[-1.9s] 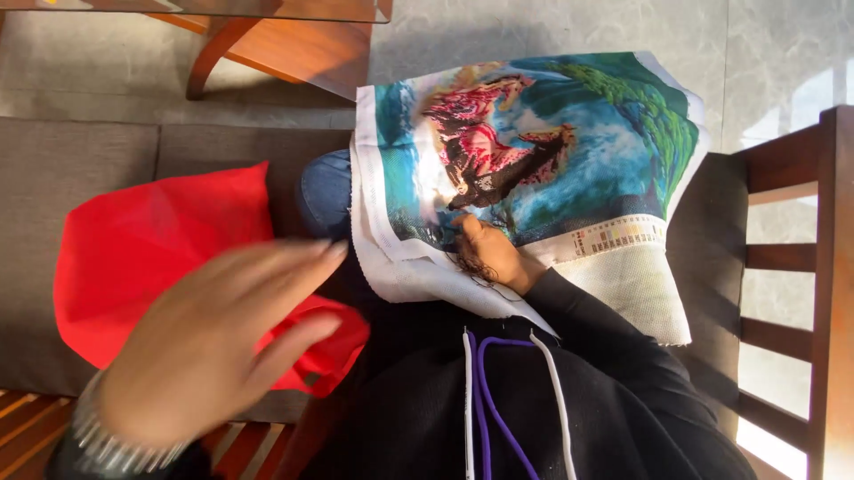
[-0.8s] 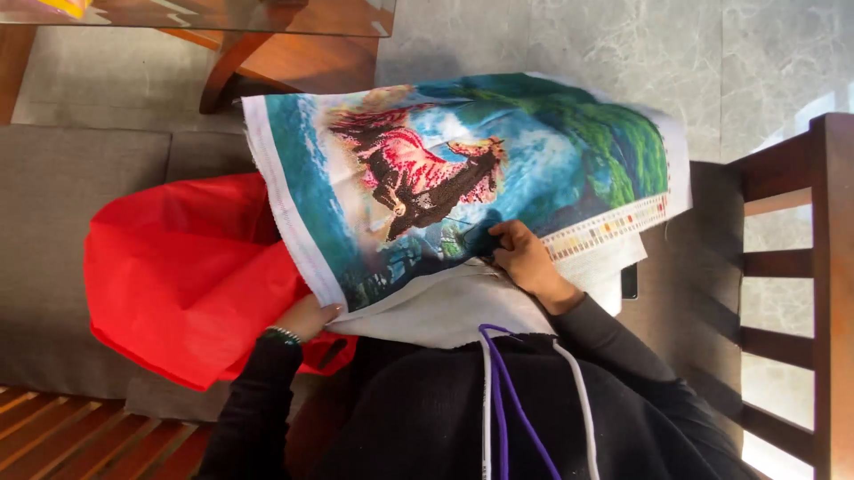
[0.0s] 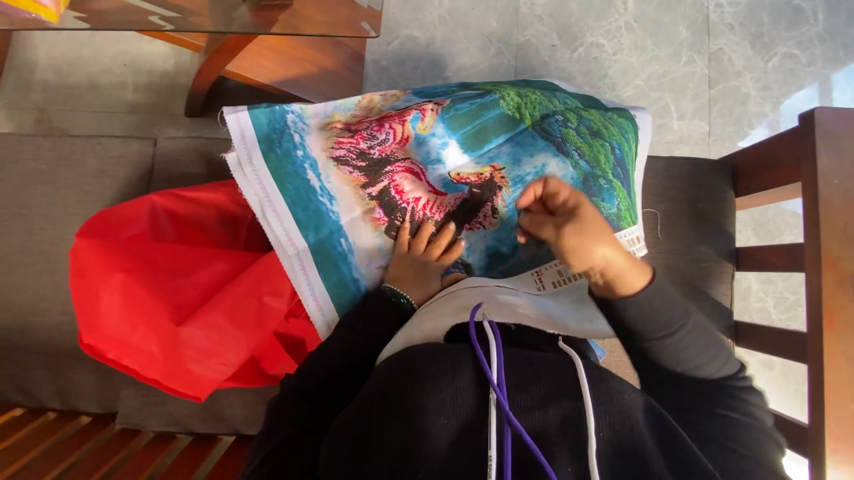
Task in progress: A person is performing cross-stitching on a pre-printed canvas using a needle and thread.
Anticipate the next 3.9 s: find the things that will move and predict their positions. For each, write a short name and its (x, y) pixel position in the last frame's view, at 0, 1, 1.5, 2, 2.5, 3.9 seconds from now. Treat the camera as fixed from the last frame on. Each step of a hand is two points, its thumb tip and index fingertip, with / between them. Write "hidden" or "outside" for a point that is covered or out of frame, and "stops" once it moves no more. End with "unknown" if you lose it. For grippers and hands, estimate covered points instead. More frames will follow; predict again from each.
printed cross-stitch canvas with horses: (447, 193) (455, 195) (473, 189) stops
dark brown embroidery thread: (523, 240) (536, 221) (538, 220) (547, 220) (572, 199) (507, 161)
left hand: (463, 278)/(460, 240) (376, 301)/(366, 287) (502, 185)/(506, 183) (531, 165)/(540, 164) (563, 220)/(586, 173) (517, 149)/(515, 162)
right hand: (522, 228)/(518, 207) (613, 232)/(618, 226) (659, 229)/(664, 227) (697, 205)/(697, 198) (585, 195)/(582, 187) (548, 170)/(539, 150)

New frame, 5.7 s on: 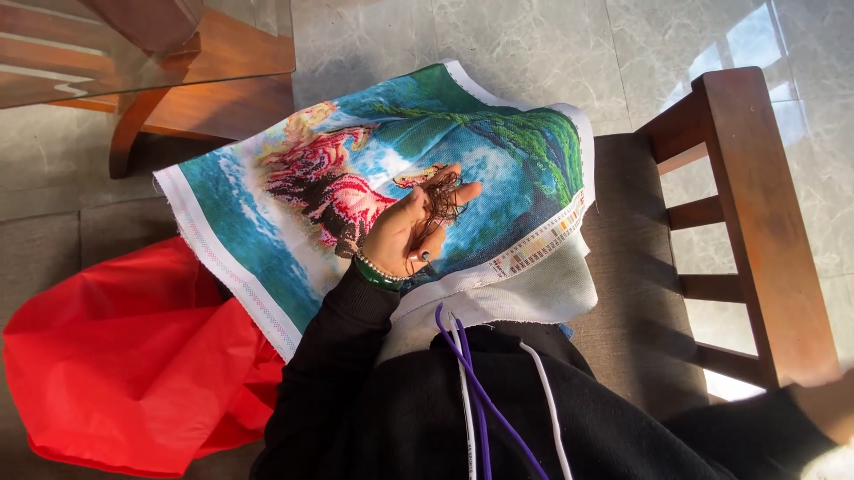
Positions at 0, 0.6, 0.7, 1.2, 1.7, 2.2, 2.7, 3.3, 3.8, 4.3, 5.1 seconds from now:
dark brown embroidery thread: (442, 204) (452, 212) (468, 218) (548, 220) (489, 224) (450, 218) (424, 209) (387, 211) (409, 225) (413, 228) (348, 258)
left hand: (423, 193)/(458, 170) (432, 234)/(429, 170) (429, 233)/(427, 170) (432, 237)/(436, 232) (493, 228)/(503, 230) (461, 240)/(467, 197) (397, 211)/(399, 177) (366, 200)/(375, 180) (387, 210)/(398, 183) (388, 212)/(424, 196) (307, 208)/(337, 181)

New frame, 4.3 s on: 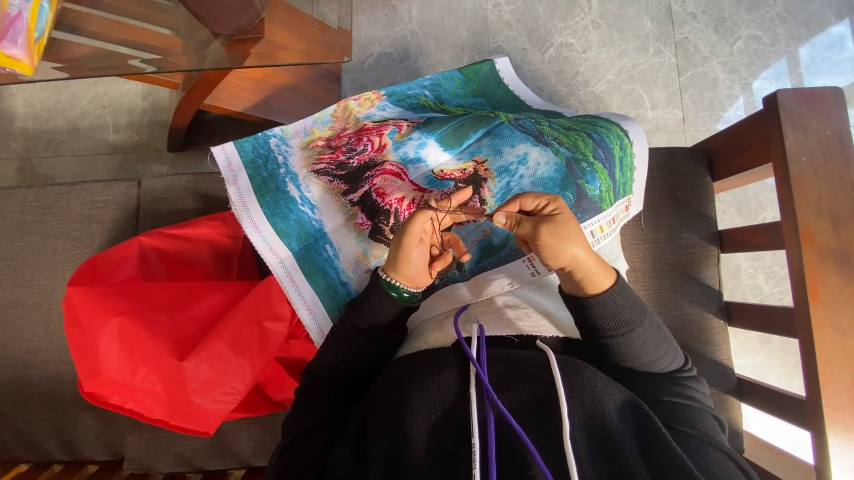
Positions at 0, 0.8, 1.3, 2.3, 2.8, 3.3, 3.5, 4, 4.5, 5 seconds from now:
dark brown embroidery thread: (451, 220) (384, 243) (546, 188) (492, 77) (484, 69) (449, 94) (518, 115) (393, 234) (513, 182) (489, 188)
left hand: (428, 202)/(465, 190) (351, 190)/(381, 167) (413, 226)/(406, 221) outside/(504, 32) outside (378, 5)/(391, 0) (500, 123)/(501, 129) (438, 176)/(442, 143) (414, 238)/(403, 228) (394, 218)/(394, 207)
right hand: (495, 220)/(497, 219) (601, 184)/(598, 186) (655, 131)/(656, 138) (542, 110)/(538, 93) (500, 120)/(501, 126) (554, 126)/(555, 130) (521, 134)/(523, 117) (658, 166)/(670, 162) unknown

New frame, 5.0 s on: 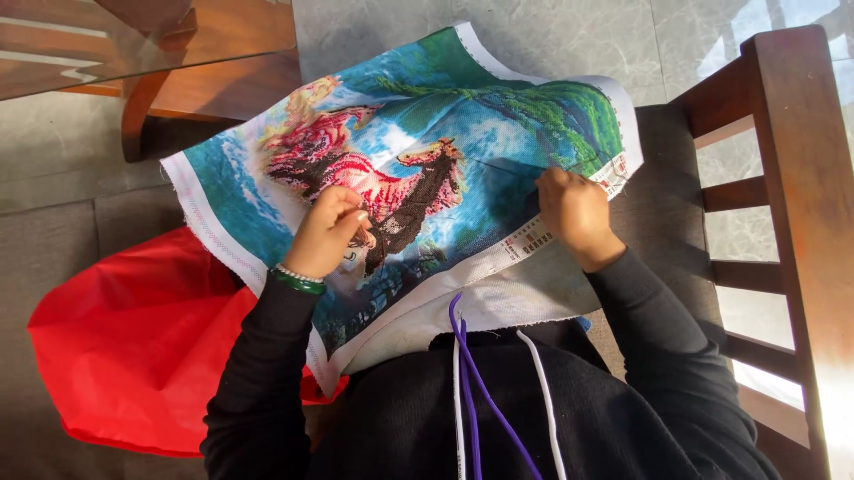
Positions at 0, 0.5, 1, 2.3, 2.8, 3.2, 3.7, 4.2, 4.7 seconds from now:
dark brown embroidery thread: (460, 171) (379, 221) (338, 204) (307, 241) (312, 232) (322, 243) (344, 235) (345, 234) (326, 227)
left hand: (364, 214)/(362, 203) (364, 210)/(373, 200) (343, 152)/(364, 147) (335, 205)/(340, 208) (313, 190)/(339, 185) (320, 185)/(337, 141) (325, 218)/(335, 173) (320, 233)/(325, 198) (400, 260)/(389, 255)

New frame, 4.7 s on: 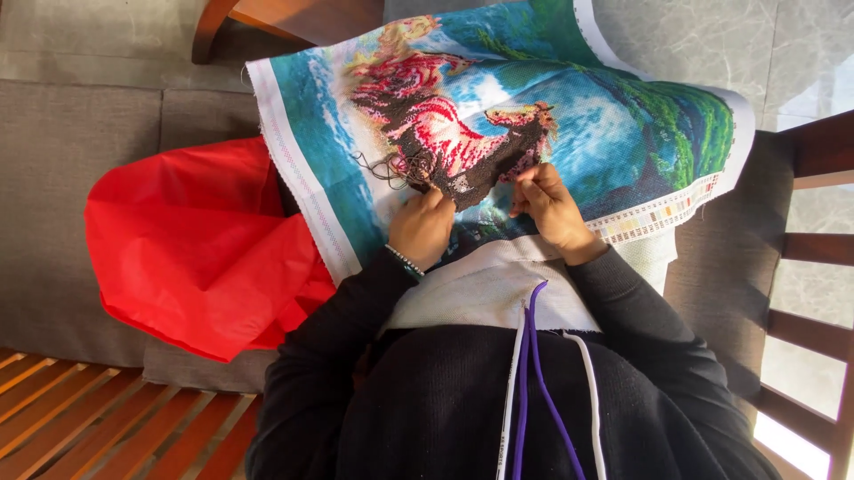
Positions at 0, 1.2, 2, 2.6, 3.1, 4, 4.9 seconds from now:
printed cross-stitch canvas with horses: (491, 140) (493, 148) (494, 146) (566, 125) (566, 125) (509, 107) (476, 109)
dark brown embroidery thread: (400, 168) (380, 165) (380, 163) (397, 167) stops
left hand: (453, 224)/(444, 216) (538, 245)/(541, 244) (533, 259)/(532, 238) (542, 287)/(541, 280) (565, 288)/(551, 271) (412, 196)/(411, 196) (357, 185)/(354, 179)
right hand: (524, 182)/(518, 177) (606, 224)/(613, 223) (578, 230)/(580, 226) (758, 256)/(757, 258) (724, 318)/(721, 311) outside (821, 280)/(774, 307)

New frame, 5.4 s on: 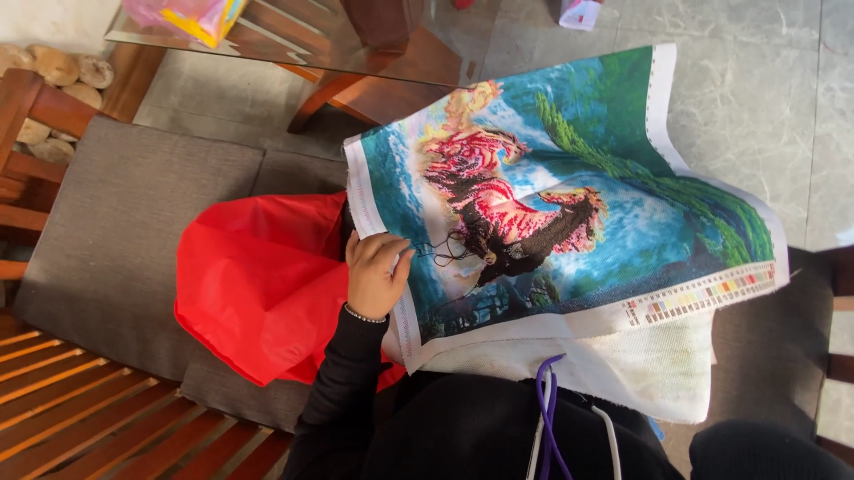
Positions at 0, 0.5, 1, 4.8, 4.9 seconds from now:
dark brown embroidery thread: (447, 249) (447, 249) (456, 245) hidden (601, 314)
left hand: (412, 249)/(406, 241) (398, 229)/(391, 233) (421, 245)/(421, 244) (315, 199)/(302, 173) (323, 223)/(278, 174)

